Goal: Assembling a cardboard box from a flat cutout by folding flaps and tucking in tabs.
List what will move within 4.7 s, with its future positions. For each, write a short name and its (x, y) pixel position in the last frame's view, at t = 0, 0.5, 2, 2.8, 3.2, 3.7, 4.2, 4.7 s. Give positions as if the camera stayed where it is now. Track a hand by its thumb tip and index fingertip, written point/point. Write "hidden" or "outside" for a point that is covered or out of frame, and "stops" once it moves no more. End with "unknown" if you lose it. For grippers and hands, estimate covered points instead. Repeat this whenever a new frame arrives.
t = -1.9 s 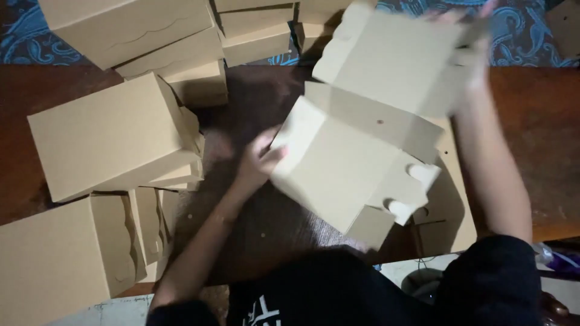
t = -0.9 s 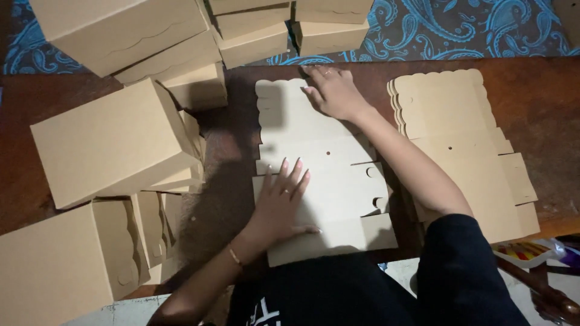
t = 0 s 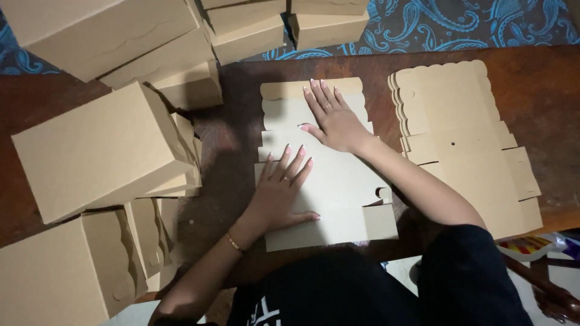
scalloped cardboard box cutout: (324, 161) (324, 161) (325, 158) (318, 143) (319, 157) (319, 163) (316, 157) (314, 140)
left hand: (320, 220)/(313, 163) (320, 222)/(312, 164) (299, 142)/(269, 107) (331, 243)/(332, 193) (330, 235)/(331, 184) (329, 234)/(330, 185) (330, 233)/(329, 184) (325, 214)/(323, 196)
right hand: (301, 128)/(306, 93) (317, 112)/(321, 74) (360, 111)/(374, 84) (347, 72)/(343, 62) (326, 167)/(324, 129) (299, 154)/(298, 112) (325, 129)/(321, 85) (333, 225)/(330, 180)

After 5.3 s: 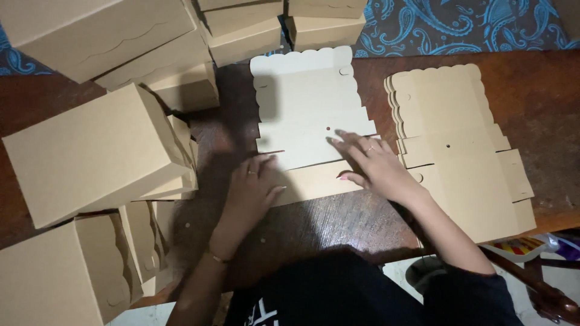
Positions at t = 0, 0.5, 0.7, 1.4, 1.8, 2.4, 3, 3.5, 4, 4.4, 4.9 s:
scalloped cardboard box cutout: (315, 140) (319, 142) (329, 147) (329, 153) (327, 151) (334, 148) (339, 167) (332, 177) (332, 177) (329, 176) (294, 165)
left hand: (281, 186)/(275, 161) (291, 196)/(272, 157) (299, 216)/(275, 152) (294, 185)/(274, 165) (295, 185)/(266, 144) (282, 181)/(286, 175) (296, 180)/(280, 143) (321, 104)/(320, 69) (354, 68)/(336, 76) (324, 91)/(330, 77) (333, 91)/(339, 71)
right hand: (339, 178)/(336, 146) (343, 193)/(351, 182) (368, 195)/(367, 194) (345, 110)/(353, 97) (331, 111)/(343, 104) (388, 163)/(397, 166) (379, 120)/(387, 97) (348, 99)/(351, 83) (347, 95)/(352, 88) (345, 108)/(345, 87) (349, 91)/(348, 92)

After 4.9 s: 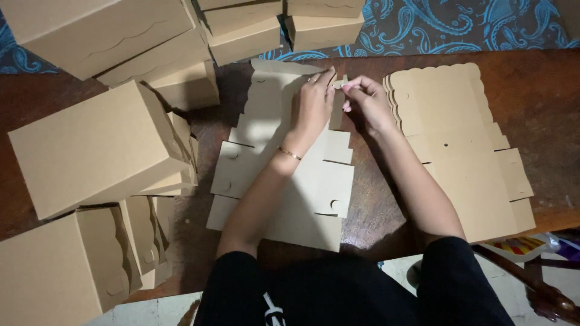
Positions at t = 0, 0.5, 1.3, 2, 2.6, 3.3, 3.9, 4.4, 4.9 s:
scalloped cardboard box cutout: (290, 161) (290, 164) (291, 161) (294, 157) (320, 173) (323, 176) stops
left hand: (329, 87)/(334, 67) (326, 93)/(330, 73) (332, 97)/(334, 73) (323, 117)/(320, 89) (264, 120)/(254, 109) (270, 118)/(263, 113) (268, 111)/(268, 114) stops
right hand: (345, 87)/(344, 88) (341, 90)/(340, 92) (340, 89)/(339, 91) (340, 99)/(347, 83) (330, 99)/(343, 81) (286, 109)/(281, 101) (287, 114)/(289, 103) (286, 104)/(286, 115) (287, 101)/(285, 117)

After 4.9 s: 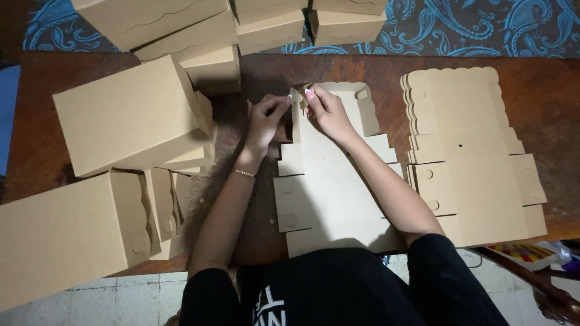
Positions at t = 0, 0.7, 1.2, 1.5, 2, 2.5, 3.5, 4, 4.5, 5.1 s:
scalloped cardboard box cutout: (337, 168) (333, 164) (335, 163) (336, 160) (330, 162) (331, 161) (326, 158) (308, 166) (322, 163) (320, 157)
left hand: (291, 98)/(292, 99) (289, 89)/(289, 92) (303, 94)/(303, 92) (305, 97)/(305, 93) (295, 93)/(291, 93) (296, 97)/(285, 98) (327, 114)/(321, 102) (341, 175)/(341, 122) (348, 142)/(346, 113) (342, 126)/(357, 107)
right hand: (308, 91)/(305, 106) (306, 86)/(305, 105) (317, 84)/(313, 105) (318, 87)/(312, 100) (307, 86)/(301, 91) (300, 93)/(298, 95) (373, 141)/(389, 138) (357, 149)/(364, 137) (374, 143)/(372, 132) (377, 148)/(379, 126)

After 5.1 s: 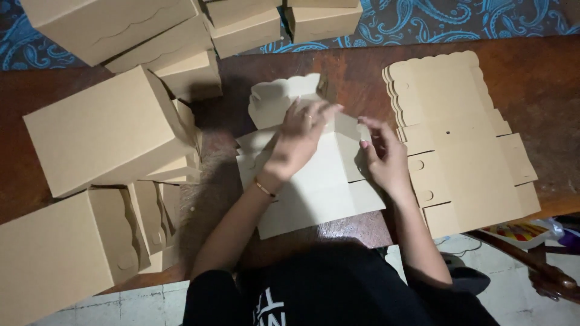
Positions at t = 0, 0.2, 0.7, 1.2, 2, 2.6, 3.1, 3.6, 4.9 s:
scalloped cardboard box cutout: (306, 156) (308, 157) (305, 159) (290, 156) (284, 152) (283, 150) (283, 149) (278, 150) (280, 160)
left hand: (325, 123)/(338, 103) (325, 124)/(347, 111) (335, 137)/(338, 116) (327, 146)/(329, 124) (323, 148)/(327, 132) (321, 148)/(326, 130) (320, 150)/(324, 133) (318, 152)/(323, 135) (319, 152)/(317, 148)
right hand: (362, 142)/(361, 120) (367, 145)/(350, 135) (357, 139)/(368, 119) (342, 142)/(342, 128) (345, 144)/(339, 127) (340, 144)/(340, 130) (336, 145)/(342, 127) (329, 144)/(330, 139) (333, 148)/(328, 150)

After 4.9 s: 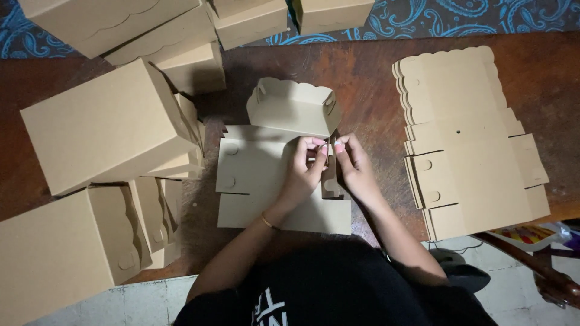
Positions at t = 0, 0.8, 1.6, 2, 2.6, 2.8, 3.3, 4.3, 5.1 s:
scalloped cardboard box cutout: (285, 156) (285, 160) (332, 148) (328, 139) (346, 156) (348, 157) (342, 151) (339, 142) (346, 143)
left hand: (325, 149)/(323, 144) (327, 151)/(330, 154) (306, 171)/(287, 138) (281, 145)/(274, 114) (302, 161)/(311, 130) (304, 159)/(310, 127) (287, 144)/(285, 153) (302, 141)/(302, 133) (307, 148)/(308, 144)
right hand: (340, 145)/(335, 147) (332, 149)/(330, 158) (375, 133)/(380, 139) (382, 111)/(393, 110) (320, 140)/(329, 110) (336, 126)/(337, 129) (333, 135)/(334, 129) (322, 138)/(315, 134) (329, 137)/(317, 153)

